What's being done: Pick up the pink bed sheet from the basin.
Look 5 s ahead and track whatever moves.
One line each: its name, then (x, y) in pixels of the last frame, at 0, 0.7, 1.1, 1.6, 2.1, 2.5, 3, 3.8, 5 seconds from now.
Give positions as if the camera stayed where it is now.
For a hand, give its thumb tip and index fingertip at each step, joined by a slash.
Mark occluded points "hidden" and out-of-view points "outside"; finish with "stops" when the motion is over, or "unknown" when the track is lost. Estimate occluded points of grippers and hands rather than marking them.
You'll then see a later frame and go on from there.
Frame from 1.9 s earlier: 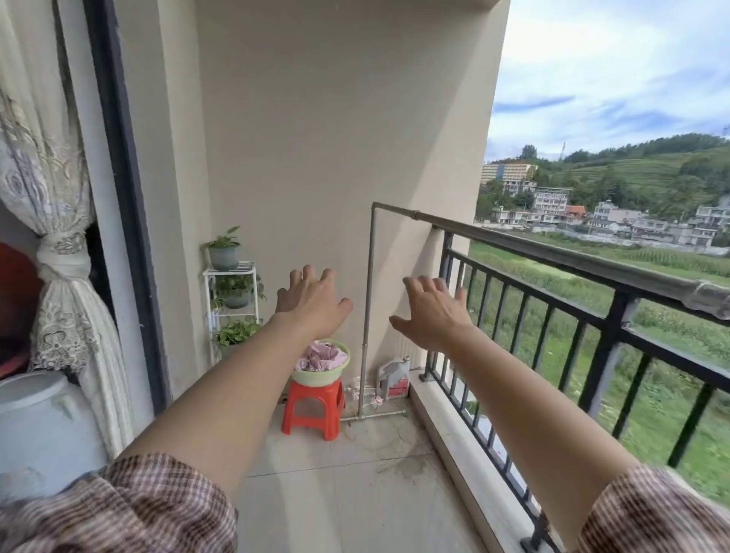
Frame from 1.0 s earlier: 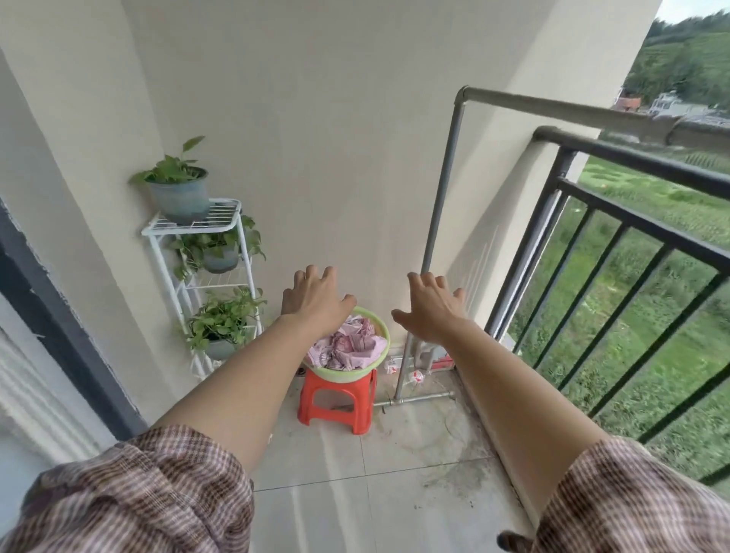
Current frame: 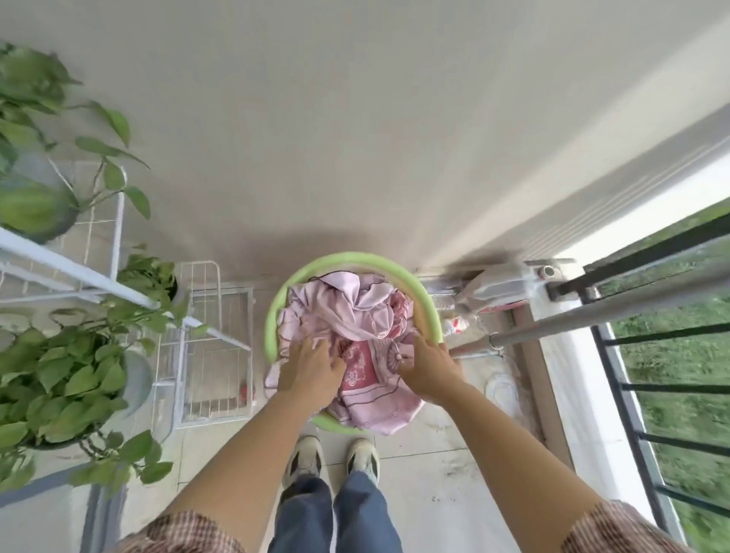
pink patterned bed sheet: (351, 345) (349, 341) (362, 344) (366, 367) (377, 352) (384, 361) (302, 437) (353, 325) (308, 163)
left hand: (338, 354)/(328, 353) (322, 364)/(326, 371) (325, 386)/(324, 394) (304, 321)/(318, 324) (342, 331)/(321, 288) (457, 509)/(456, 448) unknown
right hand: (399, 360)/(411, 334) (393, 354)/(388, 358) (438, 350)/(424, 343) (425, 296)/(437, 255) (472, 271)/(442, 260) (459, 225)/(433, 198) (421, 359)/(419, 274) unknown

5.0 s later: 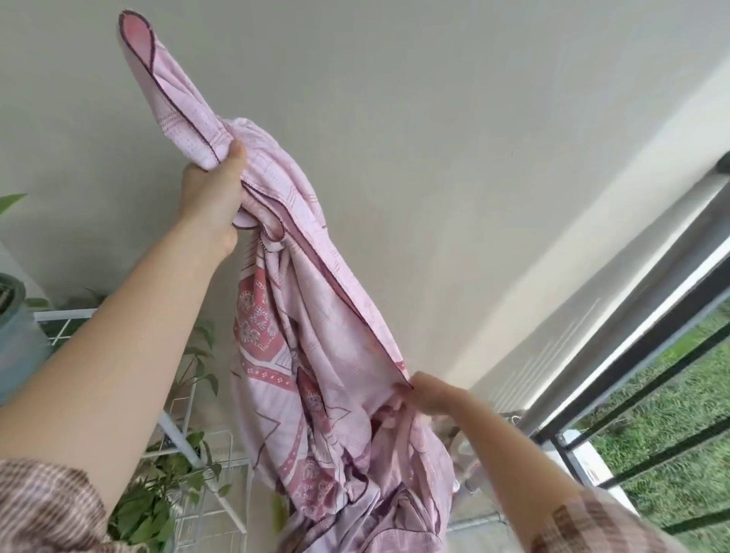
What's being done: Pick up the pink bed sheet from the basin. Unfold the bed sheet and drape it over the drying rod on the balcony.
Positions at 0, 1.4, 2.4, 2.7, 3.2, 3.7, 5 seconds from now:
pink patterned bed sheet: (331, 365) (335, 363) (396, 358) (400, 259) (609, 143) hidden hidden
left hand: (240, 138)/(245, 149) (324, 187)/(319, 201) (396, 367)/(340, 265) (404, 425)/(311, 345) (436, 265)/(442, 264) unknown
right hand: (396, 387)/(403, 400) (370, 392)/(379, 401) (426, 248)/(413, 214) outside unknown

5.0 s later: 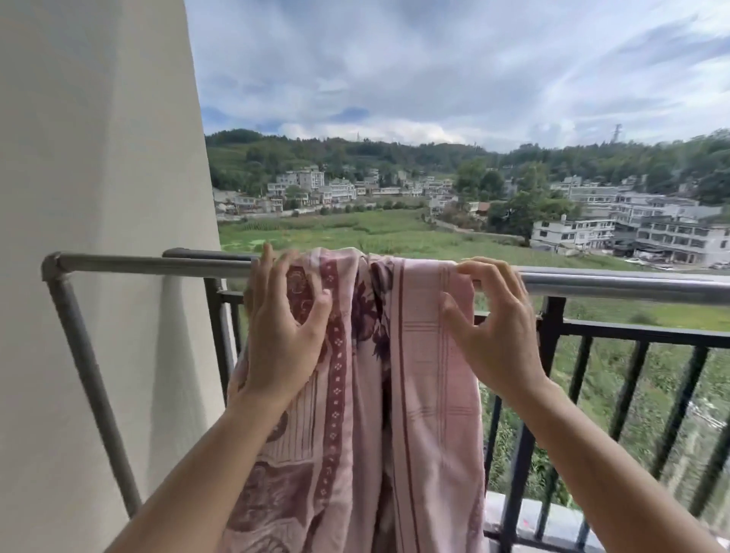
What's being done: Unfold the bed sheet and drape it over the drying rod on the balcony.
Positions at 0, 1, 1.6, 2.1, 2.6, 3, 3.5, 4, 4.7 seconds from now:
pink patterned bed sheet: (365, 399) (395, 335) (399, 410) (434, 419) (549, 438) (507, 436) (490, 419) (443, 397) (423, 393)
left hand: (328, 286)/(296, 244) (312, 143)/(302, 167) (407, 255)/(408, 254) (551, 289)/(535, 252) (553, 264)/(509, 265) (569, 315)/(535, 313) (491, 227)/(510, 243) (546, 304)/(488, 327) (371, 234)/(358, 238)
right hand: (441, 290)/(454, 263) (542, 157)/(533, 174) (591, 261)/(585, 271) (600, 302)/(603, 334) (671, 264)/(677, 289) (658, 296)/(639, 289) (574, 247)/(557, 243) (476, 244)/(469, 237) (446, 261)/(449, 265)

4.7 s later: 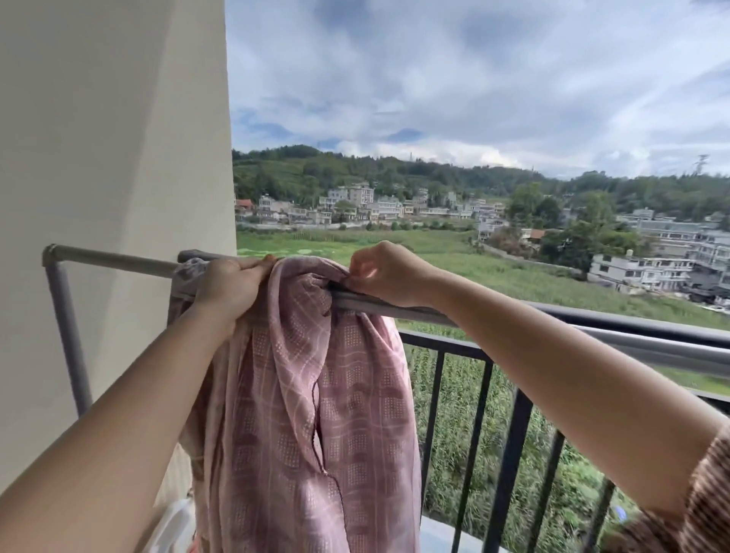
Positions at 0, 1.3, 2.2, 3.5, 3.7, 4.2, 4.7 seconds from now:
pink patterned bed sheet: (302, 405) (294, 431) (338, 407) outside outside (546, 510) (546, 510)
left hand: (275, 249)/(273, 253) (319, 226)/(332, 232) (404, 193)/(418, 196) outside unknown
right hand: (344, 281)/(352, 286) (318, 285)/(353, 301) (387, 253)/(396, 278) outside outside outside outside

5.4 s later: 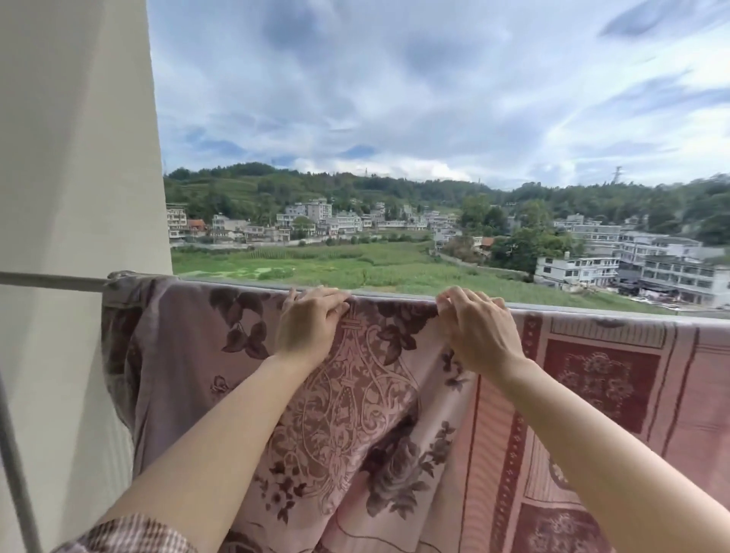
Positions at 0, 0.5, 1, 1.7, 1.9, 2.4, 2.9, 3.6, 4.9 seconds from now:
pink patterned bed sheet: (388, 416) (383, 426) (363, 433) (355, 429) (346, 422) (296, 425) (300, 434) (252, 385) (363, 412)
left hand: (346, 302)/(348, 286) (225, 281)/(223, 281) (264, 365)/(271, 361) (121, 304)/(124, 309) (90, 271)/(89, 274) outside (65, 305)/(70, 277) outside (129, 346)/(98, 354)
right hand: (443, 298)/(445, 304) (484, 299)/(484, 323) (317, 297)/(319, 284) (159, 291)/(164, 267) (156, 280)/(167, 280) (132, 280)/(146, 281) (121, 335)/(124, 347) (55, 245)/(75, 258) (174, 246)/(180, 253)

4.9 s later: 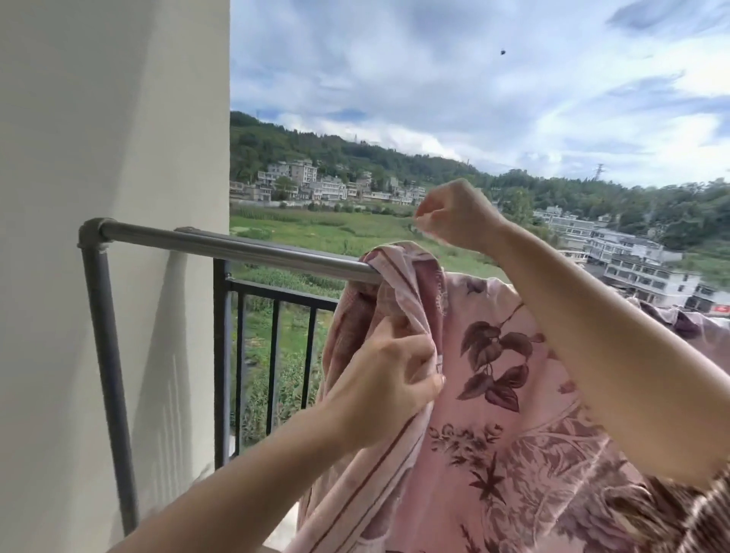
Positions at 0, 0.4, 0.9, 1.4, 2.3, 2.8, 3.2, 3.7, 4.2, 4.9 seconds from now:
pink patterned bed sheet: (513, 422) (506, 428) (367, 385) (353, 402) (705, 468) (705, 468) (705, 468) (705, 468) (699, 519) outside
left hand: (442, 372)/(414, 383) (401, 318)/(401, 345) (159, 212)/(169, 238) (84, 250)/(79, 241) outside outside outside outside outside outside
right hand: (425, 222)/(427, 232) (393, 239)/(406, 241) (242, 185)/(241, 191) (202, 238)/(217, 246) outside outside outside outside outside outside

